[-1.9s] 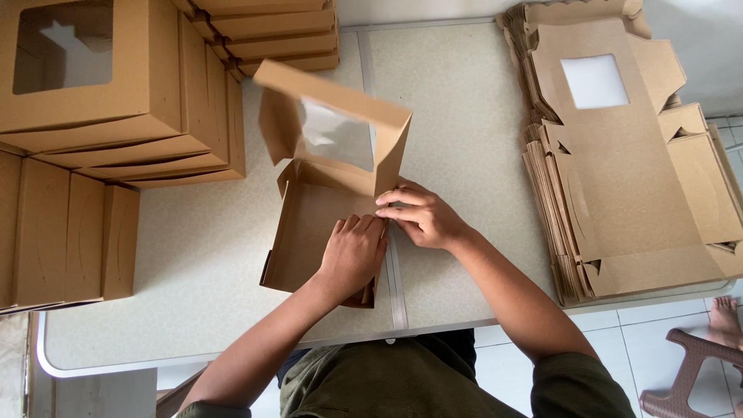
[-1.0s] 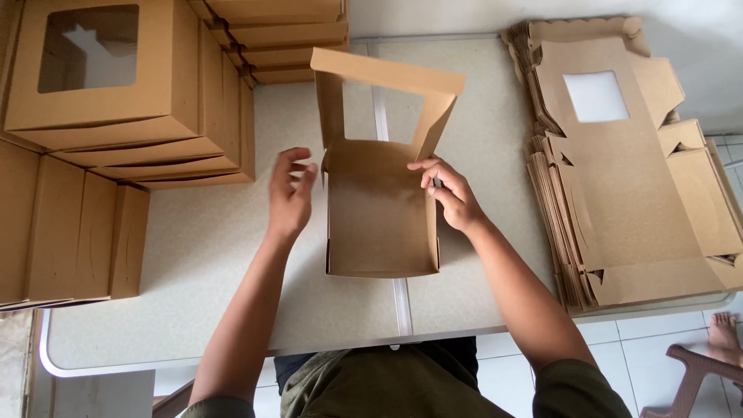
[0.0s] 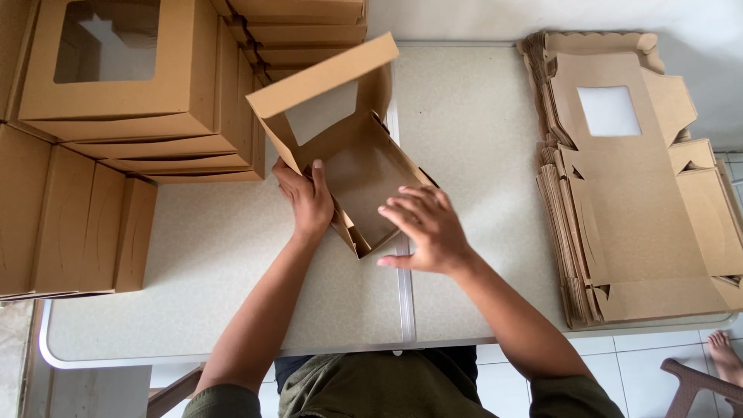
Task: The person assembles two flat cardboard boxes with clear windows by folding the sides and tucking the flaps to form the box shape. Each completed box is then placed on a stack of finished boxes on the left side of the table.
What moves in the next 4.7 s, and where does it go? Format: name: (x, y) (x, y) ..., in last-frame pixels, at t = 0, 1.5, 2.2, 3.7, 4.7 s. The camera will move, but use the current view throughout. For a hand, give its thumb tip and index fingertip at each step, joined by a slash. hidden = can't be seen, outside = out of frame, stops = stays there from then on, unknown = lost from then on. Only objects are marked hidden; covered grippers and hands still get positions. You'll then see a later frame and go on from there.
brown cardboard box with clear window: (345, 151) (349, 131) (394, 158) (409, 212) (415, 208)
left hand: (314, 162)/(294, 153) (323, 168)/(311, 161) (331, 175)/(318, 158) (341, 196)/(334, 145) (336, 208)/(339, 149)
right hand: (376, 263)/(379, 211) (409, 216)/(394, 204) (384, 242)/(377, 221) (455, 199)/(454, 162) (445, 191)/(448, 155)

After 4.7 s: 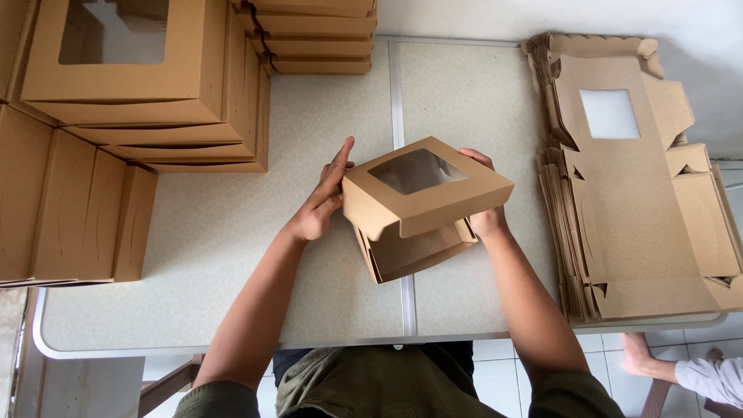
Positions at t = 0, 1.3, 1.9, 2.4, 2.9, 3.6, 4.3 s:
brown cardboard box with clear window: (420, 203) (411, 188) (404, 183) (395, 179) (391, 177) (390, 176) (389, 170)
left hand: (341, 201)/(347, 143) (354, 200)/(349, 145) (341, 180)/(340, 145) (340, 179)/(338, 144) (334, 185)/(334, 143) (336, 188)/(332, 147) (336, 184)/(326, 138)
right hand: (450, 187)/(455, 152) (460, 182)/(464, 151) (446, 190)/(459, 150) (445, 194)/(454, 153) (435, 200)/(451, 154) (424, 203)/(450, 152) (439, 188)/(458, 146)

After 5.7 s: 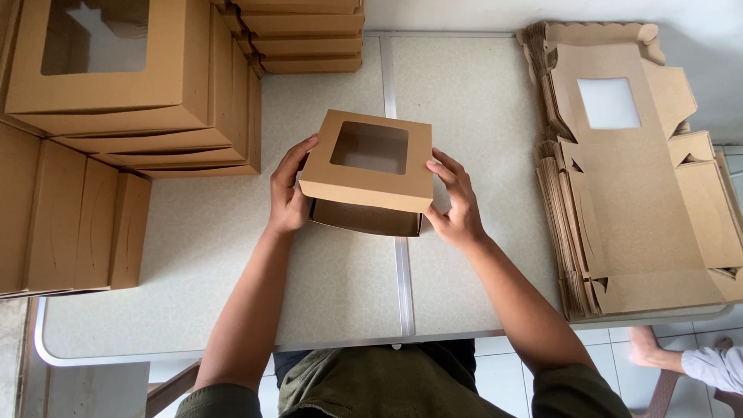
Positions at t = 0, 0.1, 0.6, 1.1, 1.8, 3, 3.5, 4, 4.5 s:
brown cardboard box with clear window: (368, 168) (369, 168) (382, 158) (383, 157) (386, 152) (378, 151) (377, 149) (377, 146) (381, 141)
left hand: (302, 183)/(315, 141) (306, 178)/(316, 141) (320, 190)/(330, 146) (347, 225)/(339, 152) (356, 217)/(335, 147) (350, 202)/(333, 150) (349, 197)/(332, 143) (357, 194)/(330, 136) (346, 189)/(339, 158)
right hand: (417, 197)/(429, 162) (420, 197)/(428, 163) (438, 196)/(436, 156) (419, 221)/(428, 158) (430, 197)/(452, 176) (439, 190)/(437, 177) (426, 198)/(429, 177) (432, 191)/(424, 175) (431, 190)/(429, 184)

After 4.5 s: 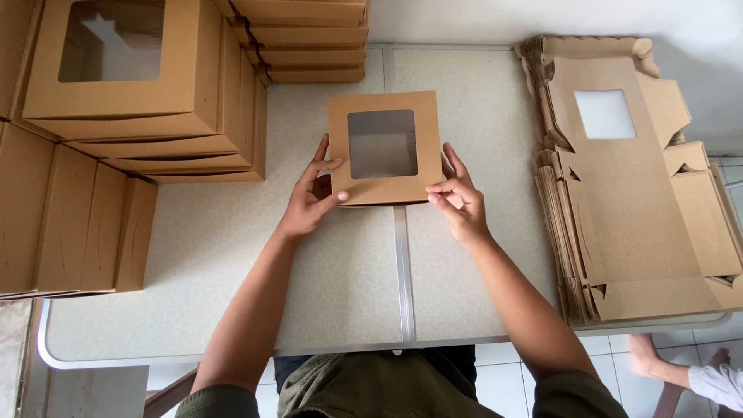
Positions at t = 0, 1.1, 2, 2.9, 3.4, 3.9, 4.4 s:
brown cardboard box with clear window: (383, 149) (391, 192) (376, 148) (342, 95) (130, 58) (68, 43) (46, 28)
left hand: (348, 195)/(342, 165) (362, 216)/(335, 163) (336, 203)/(323, 153) (321, 217)/(344, 183) (332, 194)/(354, 202) (329, 188)/(346, 208) (332, 187)/(348, 206)
right hand: (432, 196)/(430, 191) (372, 165)/(379, 154) (436, 133)/(452, 83) (401, 152)/(429, 111) (220, 21)/(244, 45) (160, 131)/(144, 75) (137, 109)/(124, 62)

